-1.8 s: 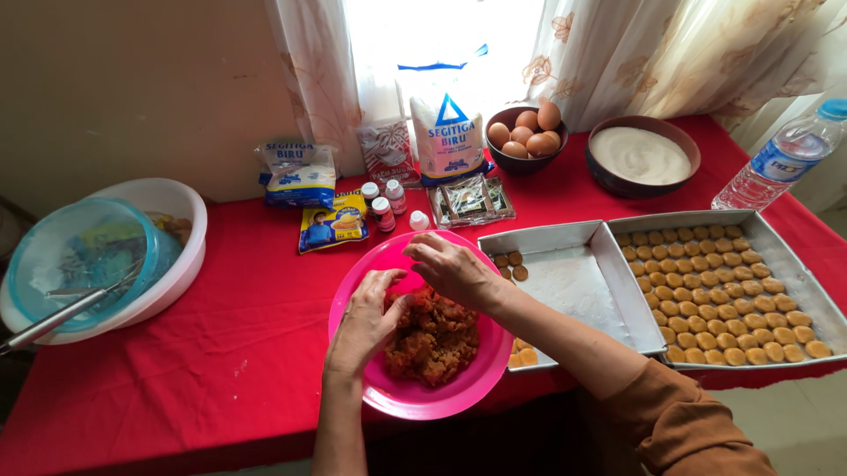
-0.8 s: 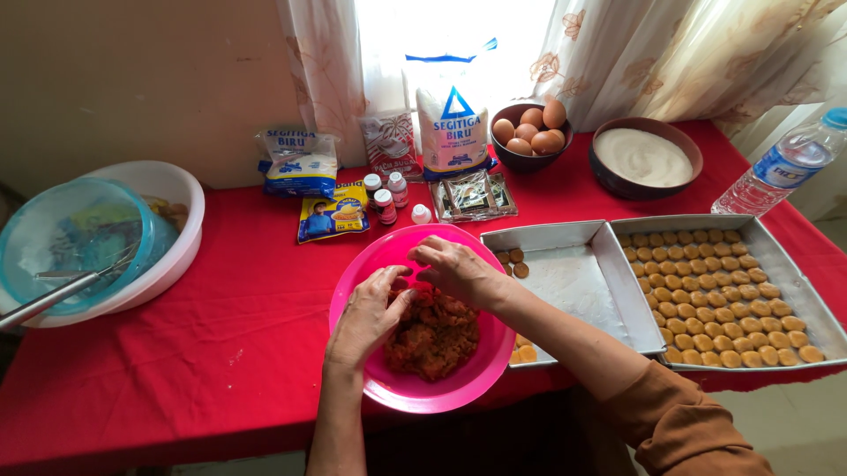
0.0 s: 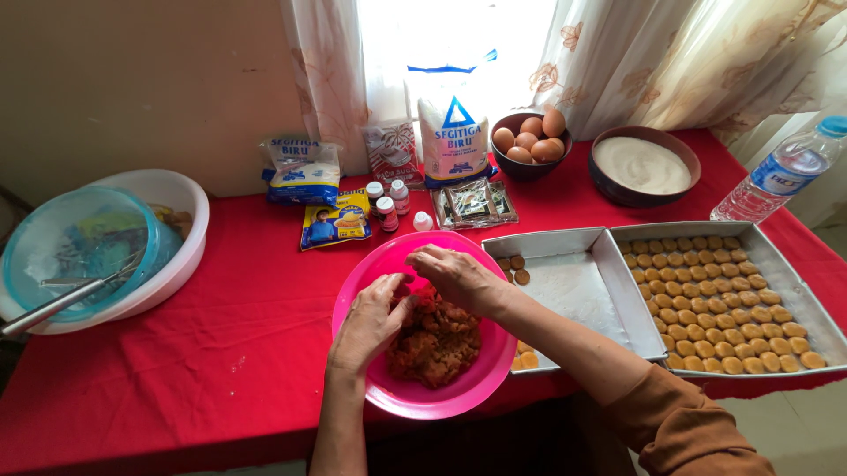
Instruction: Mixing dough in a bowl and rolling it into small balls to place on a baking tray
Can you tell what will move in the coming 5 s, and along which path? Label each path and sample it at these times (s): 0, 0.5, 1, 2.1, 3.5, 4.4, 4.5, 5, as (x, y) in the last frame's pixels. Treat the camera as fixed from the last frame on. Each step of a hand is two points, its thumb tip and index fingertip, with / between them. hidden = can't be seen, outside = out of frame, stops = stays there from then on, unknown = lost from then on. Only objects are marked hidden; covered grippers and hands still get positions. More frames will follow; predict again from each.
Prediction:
left hand: (417, 297)/(415, 275) (414, 294)/(411, 267) (409, 284)/(410, 264) (414, 257)/(402, 241) (410, 306)/(411, 291) (406, 294)/(407, 273) stops
right hand: (413, 272)/(411, 268) (411, 269)/(409, 272) (412, 256)/(412, 240) (408, 263)/(404, 252) (427, 306)/(423, 294) (420, 278)/(413, 262) (418, 277)/(413, 268) (415, 277)/(408, 270)

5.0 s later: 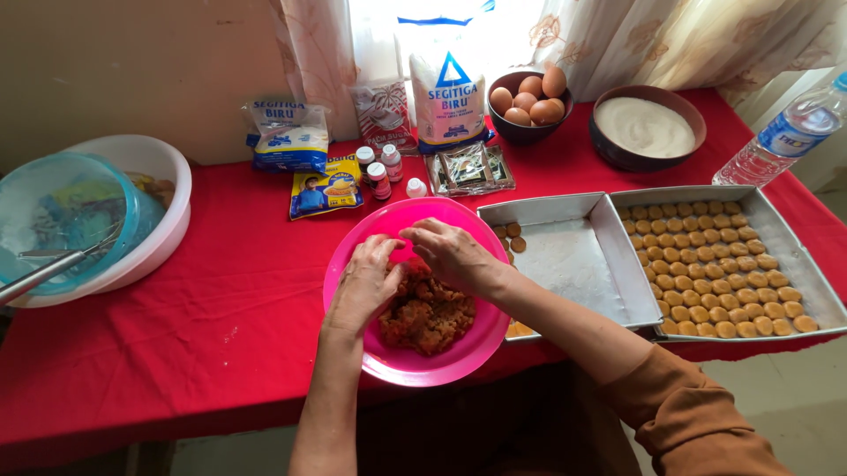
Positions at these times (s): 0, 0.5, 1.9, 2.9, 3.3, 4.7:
large mass of orange-brown dough: (427, 309) (427, 309) (428, 314) (428, 313) (427, 314) (413, 329)
left hand: (404, 266)/(404, 245) (405, 265)/(404, 243) (410, 281)/(408, 260) stops
right hand: (411, 246)/(403, 239) (410, 254)/(405, 248) (423, 276)/(420, 267) (418, 263)/(414, 261) (423, 267)/(418, 260) (420, 253)/(421, 250)

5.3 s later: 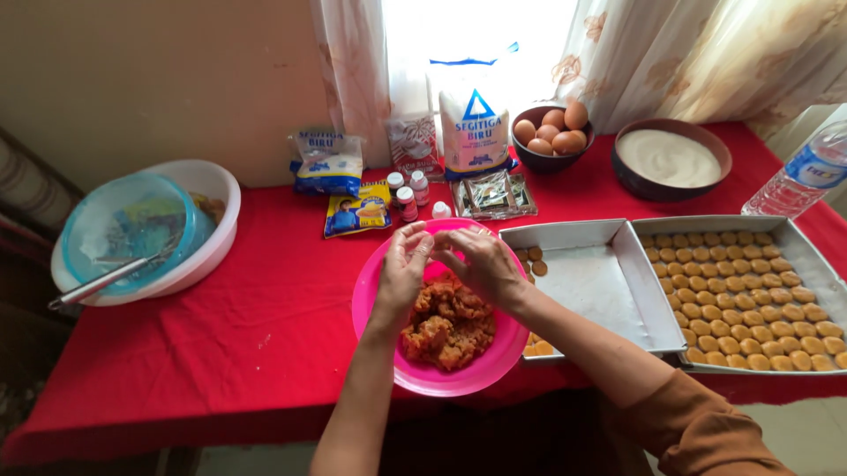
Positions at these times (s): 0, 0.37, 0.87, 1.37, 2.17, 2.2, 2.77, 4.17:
small dough ball: (438, 242) (435, 249) (426, 269) hidden hidden hidden hidden (413, 271)
left hand: (431, 241)/(426, 224) (428, 245)/(434, 237) (380, 220)/(443, 215) (364, 215)/(426, 207) (340, 234)/(415, 215) (346, 237)/(419, 221) (360, 226)/(435, 205) (376, 221)/(430, 200)
right hand: (432, 255)/(430, 247) (427, 267)/(428, 239) (428, 270)/(421, 253) (448, 386)/(415, 269) (446, 416)/(412, 301) (447, 402)/(417, 284) (429, 395)/(398, 268) (426, 356)/(411, 262)

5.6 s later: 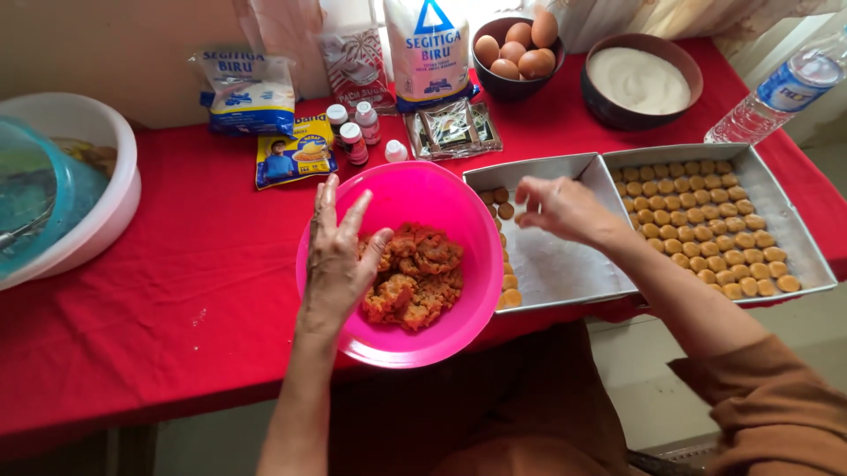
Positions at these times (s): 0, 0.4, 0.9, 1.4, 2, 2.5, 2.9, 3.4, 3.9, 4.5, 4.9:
large mass of orange-brown dough: (412, 278) (412, 278) (414, 285) (416, 285) (416, 285) (417, 290) (423, 296) (437, 306) (422, 308) (402, 257) (406, 289)
small dough ball: (520, 212) (508, 225) stops
left hand: (389, 227)/(371, 191) (387, 226)/(367, 195) (380, 230)/(363, 200) (341, 233)/(326, 200) (331, 228)/(338, 187) stops
right hand: (519, 221)/(521, 203) (507, 220)/(509, 211) (399, 277)/(415, 234) (373, 261)/(413, 253) (341, 234)/(374, 252) (361, 283)/(378, 271) (378, 308)/(373, 299) (419, 330)/(389, 299) (423, 328)/(378, 281) (389, 251)/(387, 214) (419, 289)/(387, 259)

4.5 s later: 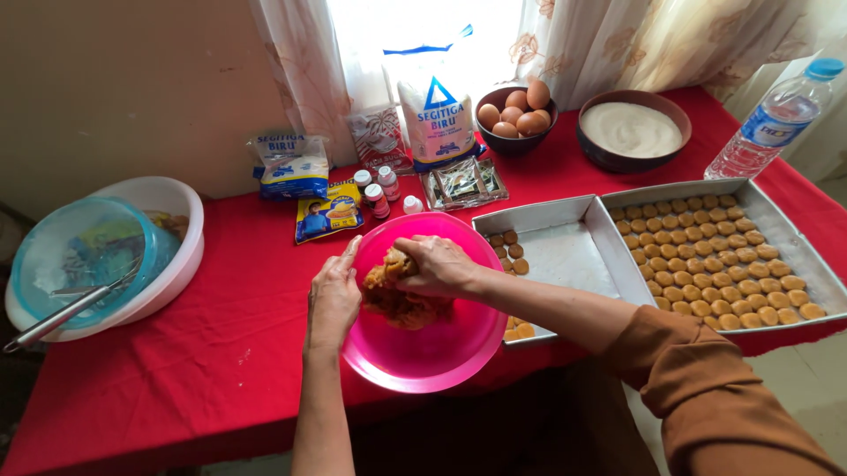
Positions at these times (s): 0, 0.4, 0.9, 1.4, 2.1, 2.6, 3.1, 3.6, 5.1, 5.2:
large mass of orange-brown dough: (406, 291) (410, 318) (413, 327) (413, 330) (424, 329) (419, 321) stops
left hand: (351, 272)/(360, 236) (349, 271)/(359, 236) (350, 273)/(361, 237) (348, 272)/(357, 237) (410, 307)/(404, 275) (397, 290)/(380, 248) (393, 275)/(401, 265) (405, 286)/(399, 272) (405, 288)/(404, 276) (410, 291)/(408, 280)
right hand: (399, 289)/(398, 257) (426, 321)/(399, 296) (435, 341)/(391, 307) (426, 328)/(417, 291) (412, 282)/(413, 281) (401, 278)/(382, 263) (396, 277)/(390, 274) (391, 257)/(386, 247) (401, 240)/(390, 236) (396, 245)/(389, 237)

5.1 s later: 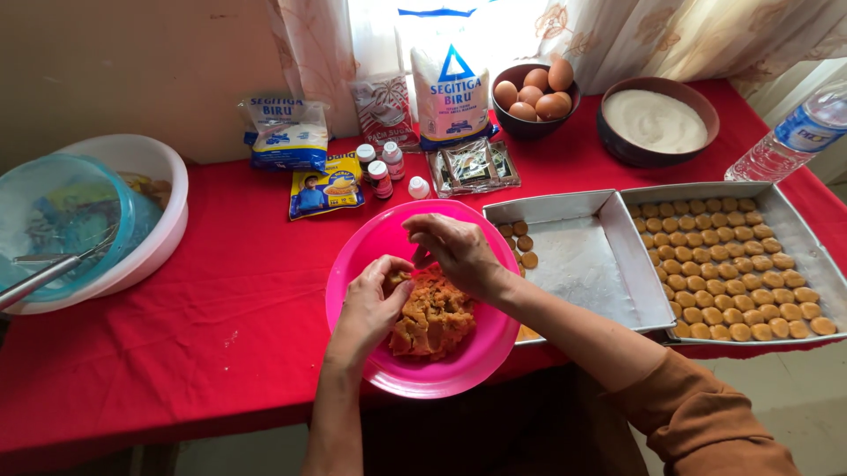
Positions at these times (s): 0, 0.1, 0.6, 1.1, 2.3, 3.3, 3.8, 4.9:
small piece of dough: (397, 279) (400, 281) (418, 233) (396, 263) hidden (409, 238) hidden (424, 279)
left hand: (415, 282)/(414, 269) (421, 286)/(418, 274) (405, 267)/(408, 252) (399, 258)/(414, 261) (411, 289)/(421, 281) (380, 254)/(387, 228) (346, 260)/(419, 225) (384, 229)/(444, 206)
right hand: (416, 232)/(404, 226) (411, 237)/(403, 227) (412, 238)/(398, 220) (394, 283)/(386, 253) (410, 242)/(403, 236) (407, 249)/(397, 233) (422, 417)/(392, 290) (457, 402)/(420, 269)

